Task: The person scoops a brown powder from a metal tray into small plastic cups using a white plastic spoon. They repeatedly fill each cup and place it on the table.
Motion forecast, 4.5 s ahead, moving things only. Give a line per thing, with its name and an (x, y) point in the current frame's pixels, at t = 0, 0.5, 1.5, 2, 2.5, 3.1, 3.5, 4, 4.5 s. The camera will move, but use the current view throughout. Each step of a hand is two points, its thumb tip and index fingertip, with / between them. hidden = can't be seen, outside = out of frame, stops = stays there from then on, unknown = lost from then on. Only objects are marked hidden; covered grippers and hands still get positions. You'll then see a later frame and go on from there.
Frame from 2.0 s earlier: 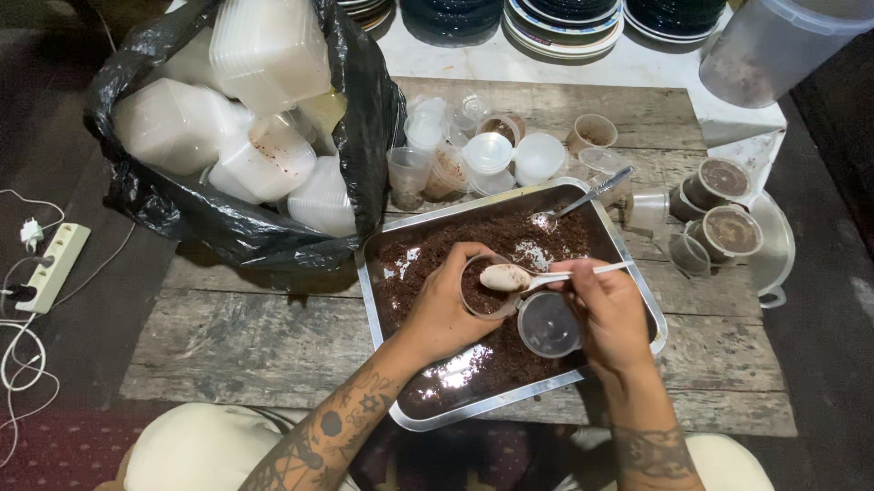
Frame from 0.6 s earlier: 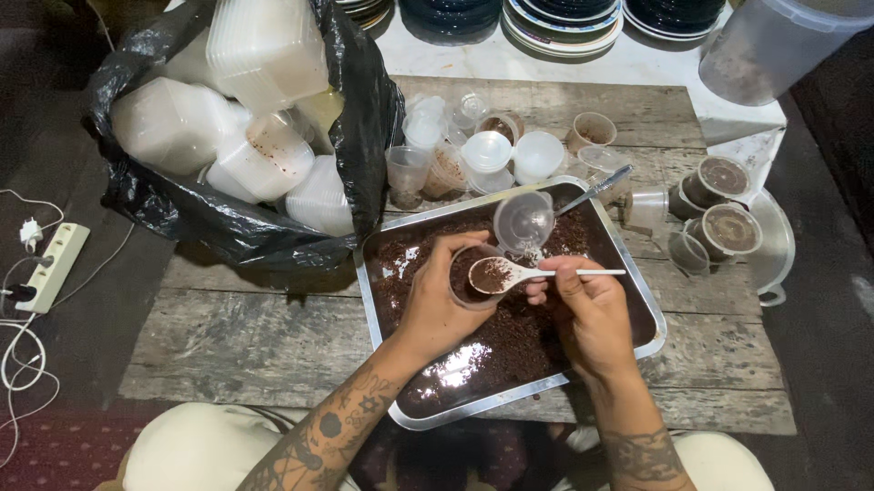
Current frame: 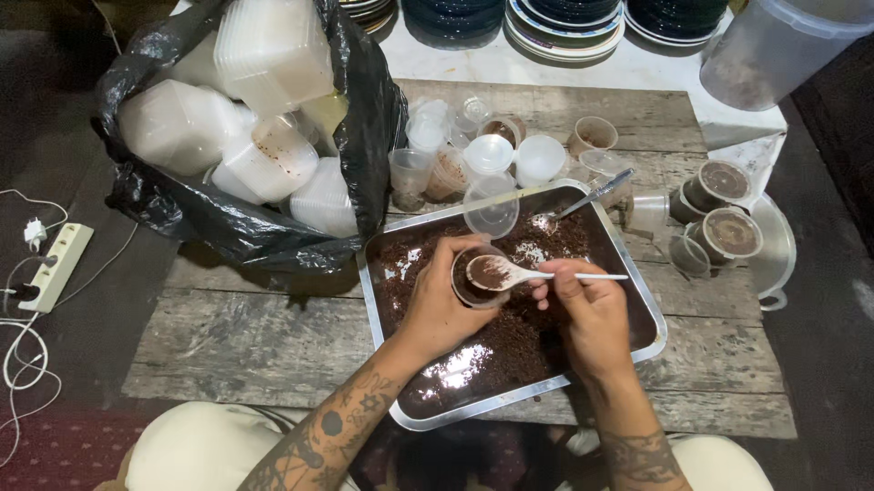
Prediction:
small clear plastic cup with hinged lid: (481, 277) (486, 278) (471, 265) (477, 267) (477, 268) (469, 266) stops
white plastic spoon: (541, 276) (538, 276) (545, 281) (584, 266) (564, 273) (612, 278) (550, 280) (538, 285) (544, 288)
left hand: (502, 305)/(481, 244) (488, 310)/(489, 242) (487, 287)/(466, 232) (502, 296)/(476, 243) (511, 294)/(481, 238) (499, 290)/(470, 236) stops
right hand: (563, 265)/(542, 268) (554, 267)/(536, 268) (546, 280)/(538, 284) (607, 261)/(582, 264) (585, 272)/(560, 265) (618, 263)/(602, 278) (544, 277)/(537, 280) (534, 284)/(529, 286) (533, 277)/(530, 288)

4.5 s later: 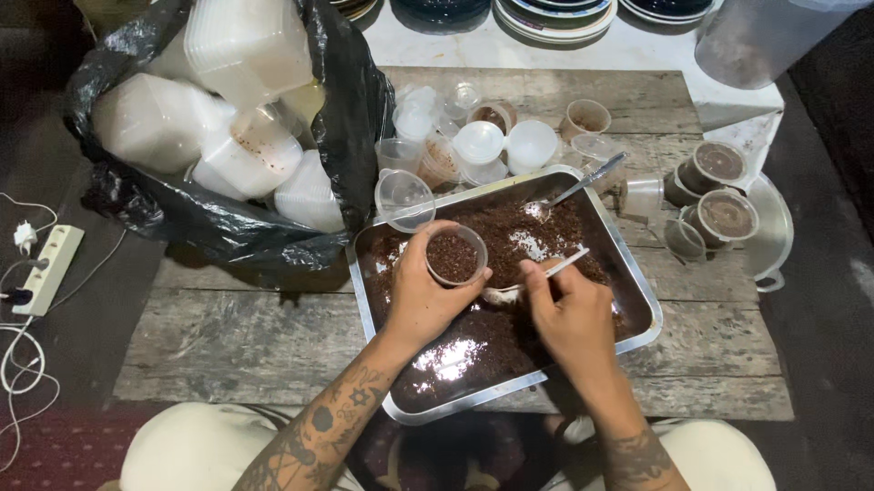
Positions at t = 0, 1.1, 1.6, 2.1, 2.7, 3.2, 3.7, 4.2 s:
white plastic spoon: (535, 278) (555, 270) (573, 255) (556, 255) (527, 260) (534, 264) (523, 262) (534, 263)
right hand: (524, 268)/(521, 279) (553, 269)/(549, 278) (580, 245)/(564, 252) (557, 252)/(545, 252) (531, 274)/(519, 259) (553, 255)/(527, 252) (540, 272)/(525, 253) (559, 263)/(531, 253)

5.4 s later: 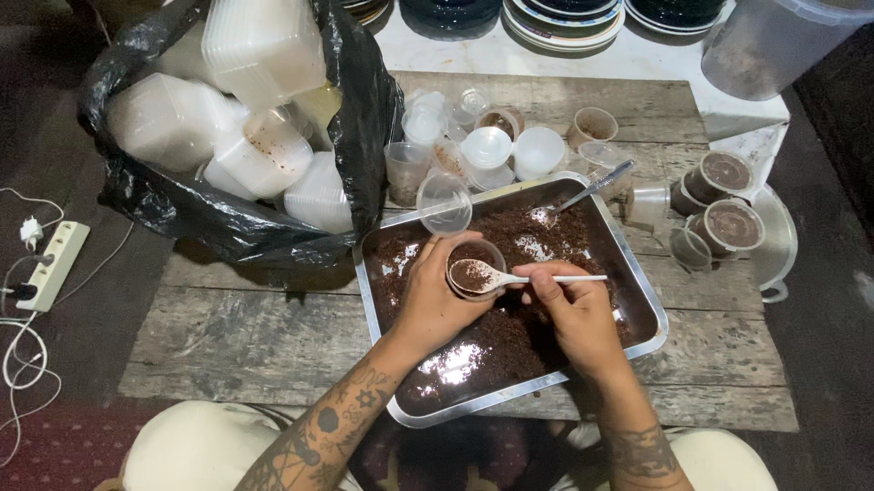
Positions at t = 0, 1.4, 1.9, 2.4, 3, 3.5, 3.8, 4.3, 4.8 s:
white plastic spoon: (526, 280) (529, 278) (530, 280) (542, 272) (543, 276) (548, 271) (550, 275) (569, 270) (540, 277)
left hand: (500, 293)/(478, 234) (488, 297)/(481, 229) (490, 302)/(471, 229) (498, 296)/(474, 230) (511, 309)/(484, 233) (506, 315)/(482, 241) (495, 305)/(488, 243) (480, 297)/(472, 227) (493, 291)/(483, 229)
right hand: (536, 270)/(520, 273) (536, 272)/(521, 271) (539, 271)/(523, 273) (561, 265)/(537, 265) (549, 269)/(533, 267) (562, 263)/(544, 260) (568, 268)/(550, 262) (583, 267)/(564, 262) (547, 269)/(530, 267)

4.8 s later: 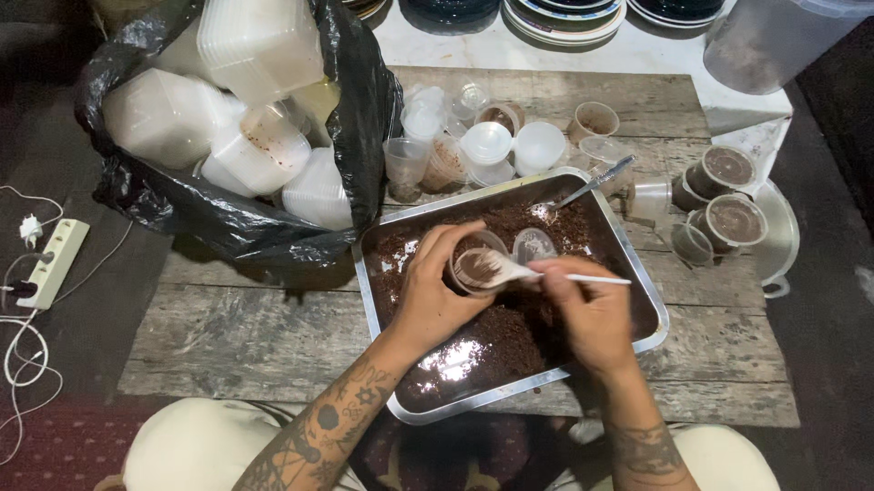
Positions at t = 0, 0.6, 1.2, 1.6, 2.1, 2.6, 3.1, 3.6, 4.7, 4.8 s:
small clear plastic cup with hinged lid: (478, 263) (478, 258) (478, 270) (484, 262) (475, 264) (481, 259) (477, 268) (478, 266) (467, 249) (470, 251)
white plastic spoon: (539, 274) (532, 275) (535, 274) (535, 270) (527, 274) (545, 267) (541, 269) (526, 278) (576, 253) (589, 248)
left hand: (493, 289)/(482, 226) (481, 294)/(470, 217) (512, 304)/(473, 232) (512, 294)/(487, 233) (503, 292)/(474, 232) (490, 294)/(475, 223) (504, 296)/(490, 239) (498, 293)/(480, 234) (477, 281)/(467, 214) (484, 285)/(469, 219)
right hand: (547, 267)/(530, 264) (542, 270)/(526, 265) (545, 265)/(527, 264) (543, 261)/(529, 259) (538, 269)/(520, 267) (565, 258)/(541, 257) (557, 261)/(535, 261) (534, 269)/(516, 272) (587, 243)/(566, 247) (604, 238)/(581, 239)

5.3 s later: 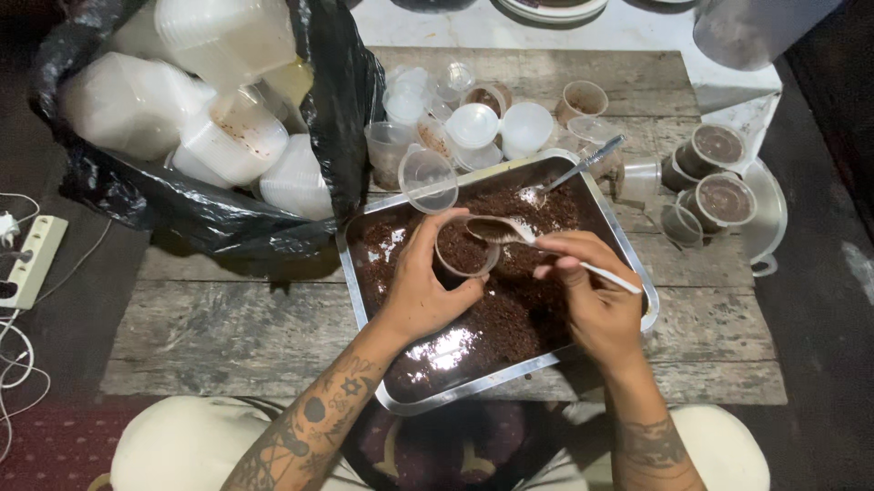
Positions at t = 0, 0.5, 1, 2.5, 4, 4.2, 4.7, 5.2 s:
white plastic spoon: (550, 250) (524, 256) (521, 257) (522, 261) (519, 263) (512, 266) (532, 253) (525, 260)
left hand: (481, 279)/(466, 208) (475, 278)/(462, 204) (483, 275)/(459, 203) (491, 284)/(470, 226) (480, 285)/(470, 225) (494, 284)/(480, 231) (482, 295)/(471, 226) (482, 295)/(469, 226)
right hand: (563, 256)/(539, 245) (542, 263)/(519, 253) (547, 249)/(515, 246) (532, 253)/(512, 255) (532, 252)/(513, 253) (520, 254)/(504, 255) (551, 243)/(527, 245) (533, 251)/(517, 252)

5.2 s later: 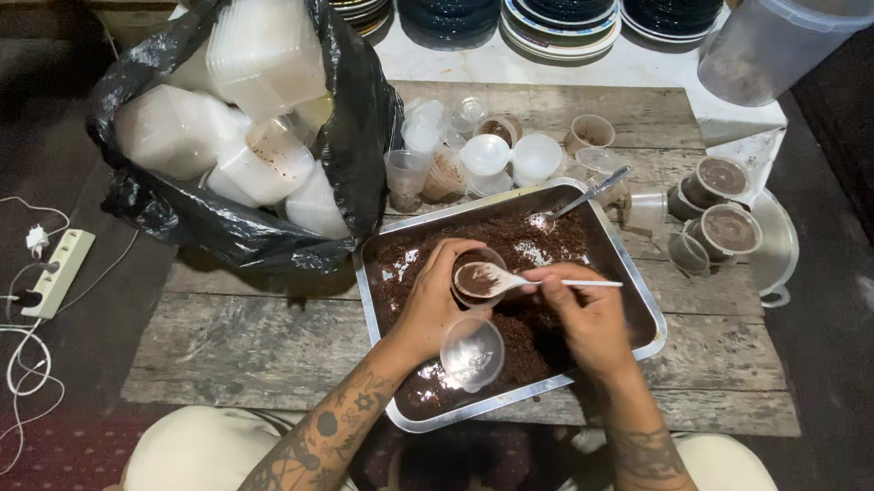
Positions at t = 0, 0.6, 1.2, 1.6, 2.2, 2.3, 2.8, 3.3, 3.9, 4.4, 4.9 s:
white plastic spoon: (535, 282) (538, 281) (537, 281) (555, 275) (546, 274) (528, 277) (519, 287) (534, 283) (535, 281) (536, 279) (524, 283)
left hand: (493, 314)/(482, 248) (491, 309)/(485, 244) (496, 307)/(485, 244) (496, 311)/(490, 251) (492, 298)/(471, 236) (500, 302)/(475, 240) (503, 301)/(481, 244) (500, 304)/(487, 247) (491, 302)/(484, 239) (507, 303)/(471, 240) (503, 304)/(474, 252)
right hand: (543, 273)/(527, 274) (546, 272)/(531, 271) (550, 275)/(533, 275) (576, 269)/(554, 268) (562, 267)/(541, 265) (540, 267)/(523, 268) (527, 276)/(513, 277) (547, 275)/(529, 276) (541, 276)/(527, 279) (554, 269)/(535, 268) (535, 274)/(520, 275)

